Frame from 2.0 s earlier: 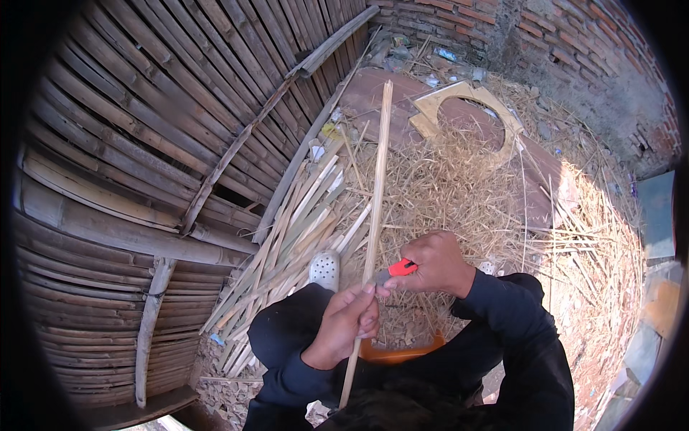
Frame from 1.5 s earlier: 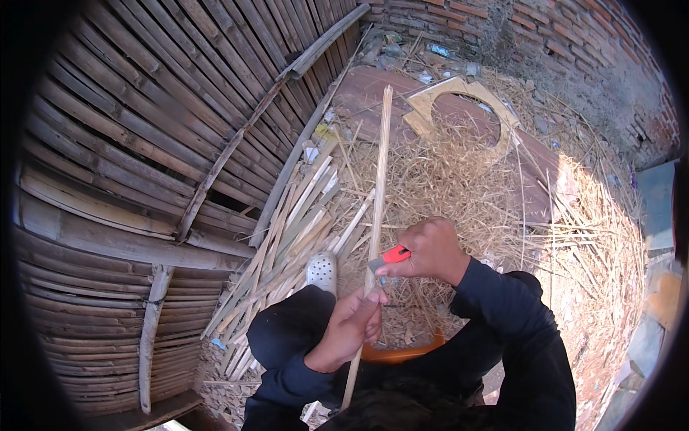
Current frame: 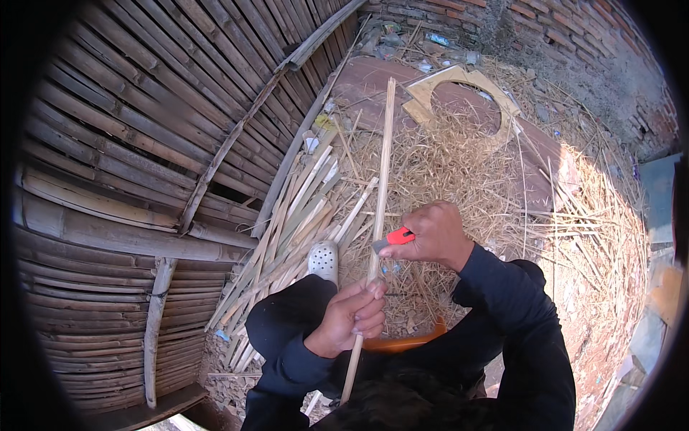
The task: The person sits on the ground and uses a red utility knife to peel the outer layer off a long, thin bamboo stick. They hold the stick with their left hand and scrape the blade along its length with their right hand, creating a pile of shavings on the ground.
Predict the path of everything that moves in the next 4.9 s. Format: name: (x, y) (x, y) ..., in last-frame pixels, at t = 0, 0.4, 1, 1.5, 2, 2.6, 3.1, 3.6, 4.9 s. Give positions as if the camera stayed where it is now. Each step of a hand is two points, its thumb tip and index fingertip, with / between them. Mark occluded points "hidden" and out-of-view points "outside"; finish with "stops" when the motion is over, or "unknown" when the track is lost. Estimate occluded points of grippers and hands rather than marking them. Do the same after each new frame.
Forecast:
long thin bamboo stick: (378, 237) (387, 243) (390, 243) (423, 267) (369, 244) (375, 242) (378, 242) (381, 248) (373, 245)
red utility knife: (399, 237) (412, 214) (414, 217) (484, 127) (400, 257) (389, 260) (392, 256) (403, 228) (429, 200)
left hand: (372, 286)/(377, 294) (379, 292)/(380, 301) (380, 295)/(379, 308) (402, 322)/(399, 335) (366, 285)/(375, 299) (372, 285)/(377, 299) (372, 290)/(377, 303) (376, 290)/(379, 304) (365, 291)/(375, 304)
right hand: (381, 261)/(415, 240) (388, 241)/(421, 225) (393, 238)/(428, 223) (471, 118)/(484, 139) (384, 271)/(417, 253) (374, 278)/(408, 255) (376, 272)/(409, 251) (387, 248)/(422, 224) (423, 224)/(447, 207)

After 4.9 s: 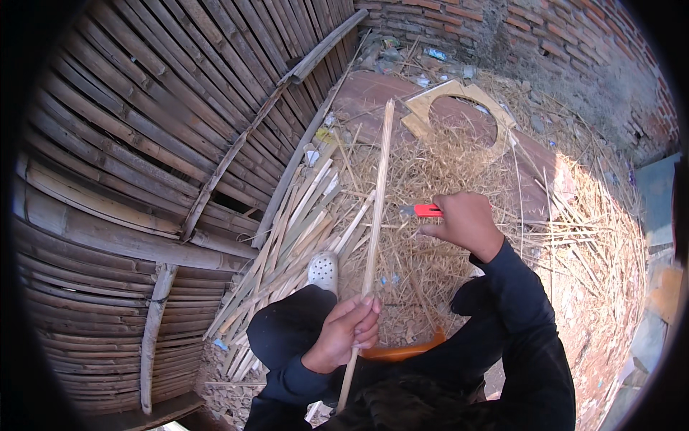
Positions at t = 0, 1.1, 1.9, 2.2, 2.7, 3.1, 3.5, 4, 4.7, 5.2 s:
long thin bamboo stick: (374, 253) (375, 254) (398, 267) (432, 279) (375, 246) (369, 247) (370, 255) (364, 262) (392, 275) (389, 265)
red utility knife: (426, 210) (399, 227) (429, 180) (472, 139) (415, 235) (393, 254) (391, 253) (389, 241) (427, 172) (454, 174)
left hand: (367, 297)/(376, 310) (372, 296)/(376, 314) (385, 308)/(388, 327) (404, 336)/(402, 358) (361, 294)/(381, 305) (359, 287)/(378, 302) (365, 292)/(374, 313) (363, 293)/(370, 313) (387, 311)/(390, 329) (383, 305)/(392, 320)
right hand: (421, 233)/(444, 217) (386, 231)/(418, 221) (408, 190)/(434, 191) (456, 135)/(470, 155) (401, 244)/(429, 237) (381, 274)/(413, 256) (377, 270)/(409, 251) (376, 261)/(407, 239) (410, 179)/(435, 182) (435, 174)/(455, 191)

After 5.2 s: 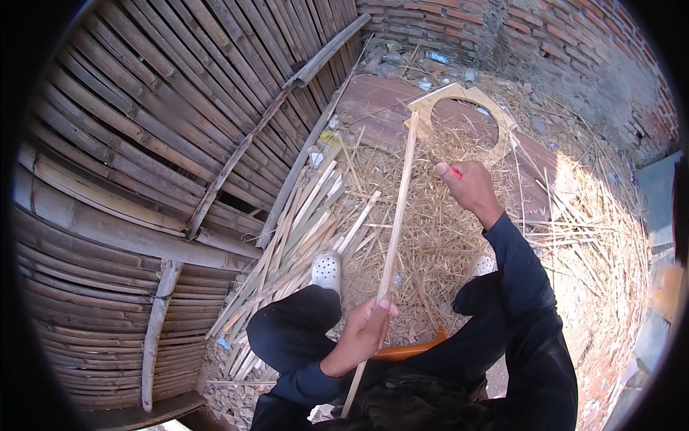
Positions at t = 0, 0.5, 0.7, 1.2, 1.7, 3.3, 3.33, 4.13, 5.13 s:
long thin bamboo stick: (391, 260) (386, 234) (384, 240) (378, 249) (393, 254) (376, 250) (380, 248) (374, 248) (385, 259)
red utility knife: (454, 171) (404, 240) (399, 245) (396, 226) (423, 177) (395, 231) (402, 212) (398, 216) (481, 137)
left hand: (384, 298)/(393, 314) (387, 262)/(388, 274) (388, 267)/(388, 265) (384, 273)/(386, 271) (398, 287)/(396, 285) (390, 293)/(388, 271) (392, 294)/(389, 272) (389, 291)/(380, 269) (383, 290)/(398, 295)
right hand: (435, 171)/(456, 188) (388, 258)/(417, 244) (384, 260)/(416, 243) (381, 238)/(407, 226) (410, 175)/(435, 178) (382, 233)/(413, 226) (384, 221)/(415, 219) (381, 234)/(411, 217) (470, 135)/(481, 163)

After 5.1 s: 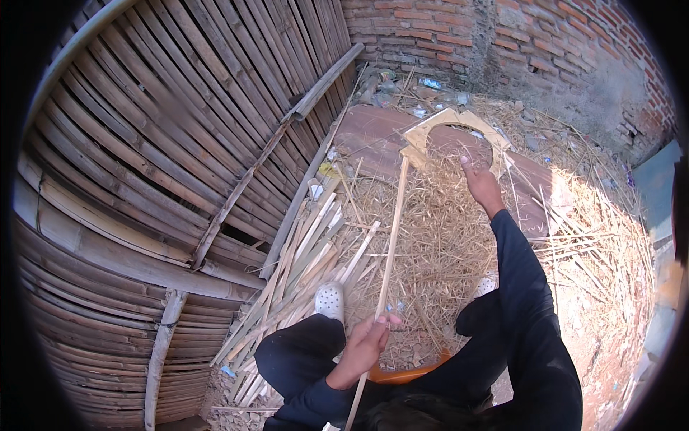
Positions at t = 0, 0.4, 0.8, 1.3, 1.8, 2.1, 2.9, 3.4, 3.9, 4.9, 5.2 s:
long thin bamboo stick: (384, 289) (373, 276) (375, 289) (368, 283) (368, 282) (389, 295) (362, 291) (371, 292) (394, 297) (390, 280) (387, 284)
red utility knife: (473, 164) (394, 278) (389, 276) (382, 292) (384, 285) (413, 214) (387, 274) (388, 274) (424, 195) (406, 283) (402, 285)
left hand: (384, 318)/(398, 322) (368, 301)/(388, 306) (385, 311)/(393, 308) (375, 314)/(384, 313) (377, 312)/(383, 314) (393, 325)/(398, 328) (370, 309)/(377, 315) (377, 316)/(383, 321) (400, 339)/(399, 338) (390, 307)/(403, 305) (390, 310)/(401, 304)
right hand: (461, 163)/(474, 189) (381, 295)/(404, 281) (376, 290)/(406, 276) (370, 308)/(396, 291) (372, 303)/(400, 280) (393, 227)/(420, 230) (373, 291)/(404, 273) (374, 280)/(402, 269) (409, 198)/(431, 204) (393, 300)/(416, 284) (390, 302)/(418, 284)

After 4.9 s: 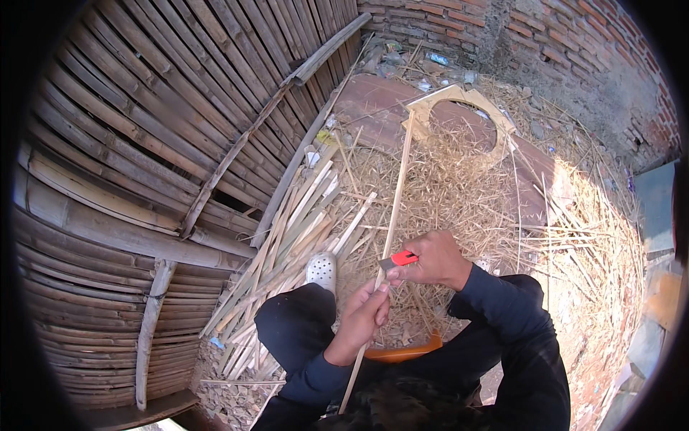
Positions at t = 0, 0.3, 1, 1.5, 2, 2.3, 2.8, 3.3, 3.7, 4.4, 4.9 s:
long thin bamboo stick: (386, 254) (383, 258) (376, 260) (386, 279) (373, 269) (371, 262) (367, 261) (371, 267) (375, 267) (407, 265) (371, 253)
red utility knife: (403, 259) (399, 260) (389, 265) (415, 194) (463, 176) (389, 266) (385, 263) (392, 245) (401, 215) (488, 143) (390, 266)
left hand: (385, 284)/(398, 283) (385, 286)/(397, 281) (379, 296)/(389, 288) (393, 308)/(400, 300) (373, 298)/(390, 296) (372, 293)/(386, 288) (371, 296)/(376, 279) (375, 302)/(379, 283) (377, 302)/(380, 282) (395, 325)/(408, 313) (366, 290)/(376, 276)
right hand: (388, 276)/(413, 261) (385, 278)/(415, 260) (375, 280)/(401, 264) (400, 198)/(426, 201) (442, 170)/(461, 192) (376, 279)/(405, 261) (372, 284)/(406, 261) (374, 266)/(407, 250) (383, 228)/(412, 219) (472, 134)/(489, 160) (376, 287)/(405, 264)

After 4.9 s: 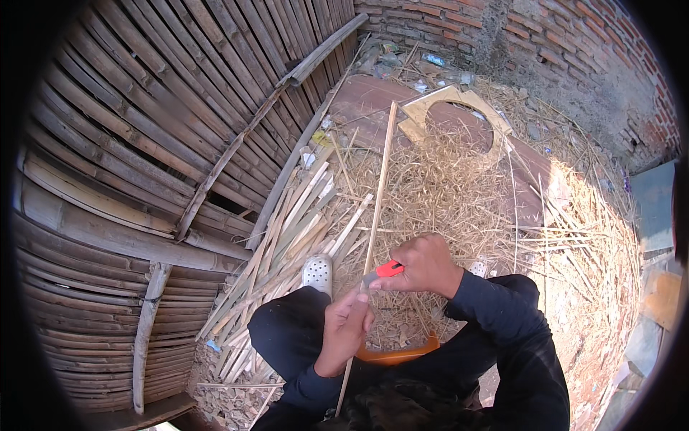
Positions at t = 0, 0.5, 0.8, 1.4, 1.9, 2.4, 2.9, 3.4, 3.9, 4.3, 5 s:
long thin bamboo stick: (369, 256) (364, 260) (359, 262) (371, 275) (379, 282) (374, 280) (370, 275) (372, 279) (365, 276) (368, 282) (396, 294)
red utility knife: (389, 269) (380, 272) (379, 258) (394, 222) (404, 207) (472, 160) (393, 235) (400, 208) (387, 251) (391, 227) (444, 166)
left hand: (365, 294)/(374, 279) (364, 297)/(364, 275) (362, 294)/(361, 271) (374, 302)/(374, 283) (380, 309)/(384, 293) (372, 306)/(384, 294) (369, 296)/(379, 286) (373, 300)/(383, 288) (368, 300)/(375, 284) (370, 301)/(379, 286) (393, 328)/(402, 311)
right hand: (374, 291)/(404, 267) (366, 292)/(399, 269) (365, 279)/(397, 253) (377, 233)/(406, 227) (388, 213)/(415, 214) (457, 156)/(477, 185) (377, 245)/(407, 241) (386, 210)/(414, 216) (372, 269)/(398, 254) (374, 241)/(402, 238) (430, 164)/(452, 176)

